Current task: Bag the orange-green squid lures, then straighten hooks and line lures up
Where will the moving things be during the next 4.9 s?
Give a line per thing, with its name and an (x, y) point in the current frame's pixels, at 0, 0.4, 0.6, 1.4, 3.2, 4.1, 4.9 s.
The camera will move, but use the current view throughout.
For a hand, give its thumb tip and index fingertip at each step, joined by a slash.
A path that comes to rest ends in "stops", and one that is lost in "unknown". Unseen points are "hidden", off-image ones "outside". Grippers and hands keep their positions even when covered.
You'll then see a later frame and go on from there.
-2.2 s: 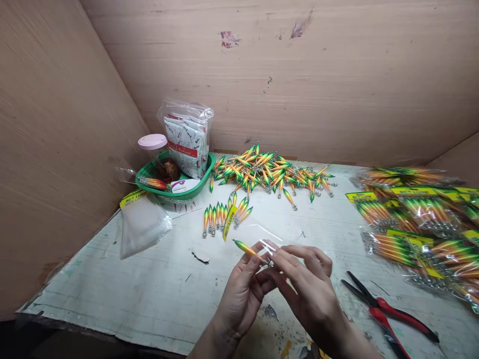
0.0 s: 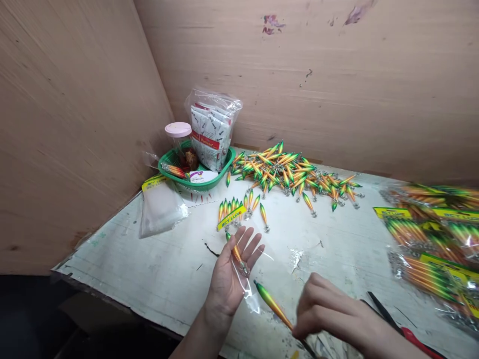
clear bag with yellow header: (241, 251) (251, 256) (249, 259) (246, 256) (250, 262) (249, 265) (240, 262)
orange-green squid lure: (237, 253) (245, 257) (242, 256) (238, 252) (240, 259) (239, 262) (228, 260)
orange-green squid lure: (274, 305) (254, 247) (246, 250) (243, 247) (245, 254) (245, 258) (233, 254)
orange-green squid lure: (263, 213) (263, 213) (263, 213) (302, 299) (251, 251) (251, 254) (238, 250)
orange-green squid lure: (256, 203) (256, 203) (256, 203) (256, 203) (291, 296) (261, 252) (243, 246)
left hand: (235, 237)/(243, 229) (244, 242)/(252, 234) (242, 244)/(249, 236) (239, 240)/(247, 235) (249, 248)/(254, 242) (253, 251)/(260, 248) (242, 249)/(246, 243)
right hand: (316, 358)/(306, 358) (283, 287)/(259, 276) (293, 249)/(286, 244) (346, 344)/(335, 318) (336, 357)/(324, 347) (300, 280)/(286, 277) (266, 212)/(260, 211)

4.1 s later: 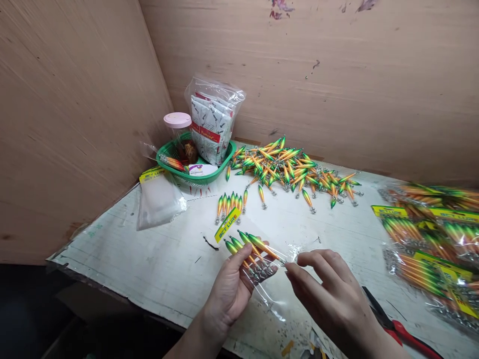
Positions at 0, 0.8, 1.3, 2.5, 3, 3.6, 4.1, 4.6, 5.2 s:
clear bag with yellow header: (248, 258) (239, 256) (241, 252) (253, 253) (253, 253) (253, 255) (253, 254) (268, 250) (267, 251)
orange-green squid lure: (237, 255) (227, 253) (232, 252) (241, 252) (242, 256) (241, 258) (242, 258) (257, 251) hidden
orange-green squid lure: (244, 251) (232, 248) (237, 247) (247, 248) (247, 251) (247, 252) (247, 253) (262, 250) hidden
orange-green squid lure: (251, 247) (238, 244) (242, 243) (253, 245) (253, 247) (252, 249) (253, 249) (268, 248) hidden
orange-green squid lure: (261, 245) (243, 240) (247, 239) (263, 241) (263, 242) (261, 245) (263, 245) (279, 248) hidden
orange-green squid lure: (261, 194) (260, 193) (296, 299) (268, 241) (271, 245) (269, 246) (270, 247) (283, 250) hidden
left hand: (252, 245)/(259, 242) (241, 243)/(245, 237) (248, 243)/(250, 237) (267, 250)/(265, 249) (269, 249)/(268, 251) (269, 251)/(267, 253) (273, 253)/(269, 254) (288, 261)/(284, 262) (267, 291)/(281, 260)
right hand: (299, 273)/(285, 271) (265, 208)/(259, 206) (363, 346)/(334, 320) (299, 272)/(296, 267) (301, 277)/(296, 272) (301, 282)/(294, 268) (304, 282)/(297, 271) (304, 289)/(300, 293) (286, 292)/(286, 290)

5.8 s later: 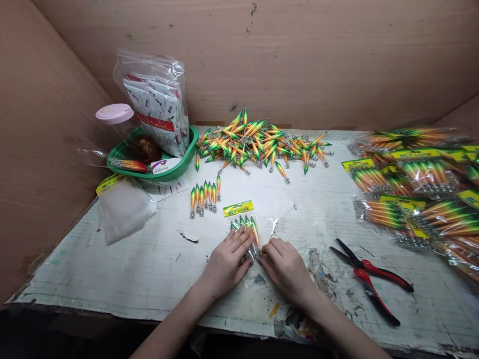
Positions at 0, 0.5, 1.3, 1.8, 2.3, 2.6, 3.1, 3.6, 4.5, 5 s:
clear bag with yellow header: (243, 229) (243, 229) (242, 229) (241, 227) (241, 226) (241, 225) (239, 224) (240, 224) (248, 208) (249, 208)
left hand: (248, 258)/(258, 235) (245, 257)/(256, 237) (252, 258)/(256, 240) (256, 255)/(262, 238) (258, 254)/(262, 241) (256, 249)/(260, 245) (255, 249)/(265, 234) (259, 253)/(260, 231) (242, 236)/(237, 216) (242, 233)/(235, 219)
right hand: (263, 255)/(264, 262) (256, 252)/(257, 255) (264, 258)/(261, 258) (269, 252)/(264, 259) (265, 253)/(262, 259) (267, 251)/(265, 260) (266, 244)/(264, 254) (268, 250)/(267, 255) (261, 225)/(261, 232) (239, 242)/(246, 247)

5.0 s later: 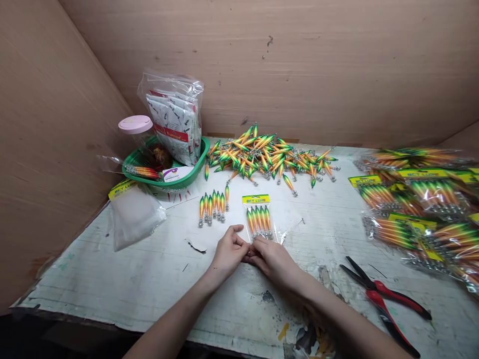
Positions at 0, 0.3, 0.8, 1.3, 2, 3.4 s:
left hand: (251, 245)/(243, 230) (251, 245)/(243, 230) (251, 252)/(257, 260) (257, 248)/(263, 222) (258, 238)/(265, 221) (247, 233)/(248, 241)
right hand: (248, 255)/(255, 259) (309, 234)/(306, 239) (281, 252)/(270, 252) (274, 241)/(267, 236) (270, 236)/(266, 234) (277, 229)/(277, 237)

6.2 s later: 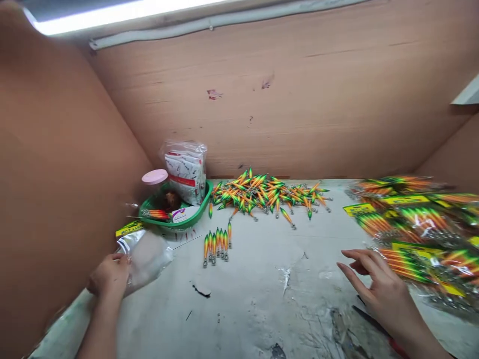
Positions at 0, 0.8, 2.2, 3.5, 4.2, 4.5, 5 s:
clear bag with yellow header: (136, 247) hidden (245, 254) (206, 252) (217, 256) (225, 260) (223, 254)
orange-green squid lure: (230, 231) (228, 231) (246, 257) (197, 253) (209, 256) (217, 259) (217, 257)
orange-green squid lure: hidden hidden hidden (254, 241) (259, 231) (237, 274) (224, 246)
right hand: (342, 266)/(342, 256) (232, 248)/(229, 246) (279, 285)/(265, 280) (263, 263)/(259, 260) (262, 250)/(261, 248) (265, 300)/(250, 296) (243, 256)/(235, 255)

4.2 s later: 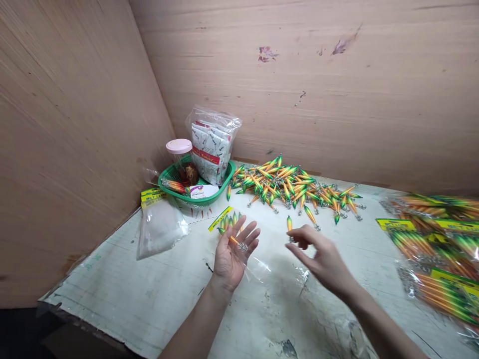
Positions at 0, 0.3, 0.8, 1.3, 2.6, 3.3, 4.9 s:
clear bag with yellow header: (237, 241) (246, 247) (244, 241) (242, 240) (235, 239) (208, 229) (238, 242)
orange-green squid lure: (233, 240) (240, 245) (242, 243) (241, 243) (233, 243) (202, 231) (232, 241)
orange-green squid lure: (290, 226) (273, 271) (250, 234) (247, 234) (237, 238) (205, 225) (236, 235)
orange-green squid lure: hidden hidden hidden hidden hidden (253, 225) (240, 231)
left hand: (231, 225)/(244, 218) (239, 228)/(254, 222) (244, 230)/(258, 225) (242, 230)/(256, 223) (242, 230)/(252, 220) (208, 217)/(217, 206) (235, 225)/(248, 216)
right hand: (291, 247)/(290, 245) (309, 309)/(293, 301) (276, 251)/(265, 247) (270, 251)/(263, 250) (270, 248)/(261, 249) (265, 242)/(261, 239) unknown

